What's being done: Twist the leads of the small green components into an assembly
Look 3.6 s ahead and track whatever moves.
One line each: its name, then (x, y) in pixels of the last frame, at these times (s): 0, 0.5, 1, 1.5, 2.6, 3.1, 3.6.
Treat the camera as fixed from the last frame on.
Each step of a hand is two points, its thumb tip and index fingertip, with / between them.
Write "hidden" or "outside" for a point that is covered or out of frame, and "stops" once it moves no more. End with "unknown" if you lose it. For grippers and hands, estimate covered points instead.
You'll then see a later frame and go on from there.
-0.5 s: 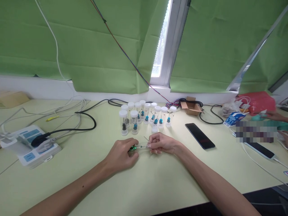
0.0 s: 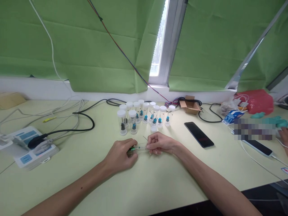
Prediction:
small green component with leads: (135, 149) (134, 149) (129, 142) (131, 144) stops
thin wire piece: (145, 139) (146, 139) (146, 139) hidden hidden (149, 127) (147, 134)
left hand: (132, 153)/(137, 149) (132, 153)/(137, 149) (133, 141)/(133, 141) (132, 144)/(134, 142) (133, 143)/(133, 143) (132, 143)/(133, 143) (134, 145)/(136, 145)
right hand: (147, 149)/(151, 147) (146, 148)/(151, 147) (148, 130)/(148, 135) (148, 139)/(148, 140) (151, 135)/(150, 138) (149, 127)/(153, 131) (148, 131)/(151, 133)

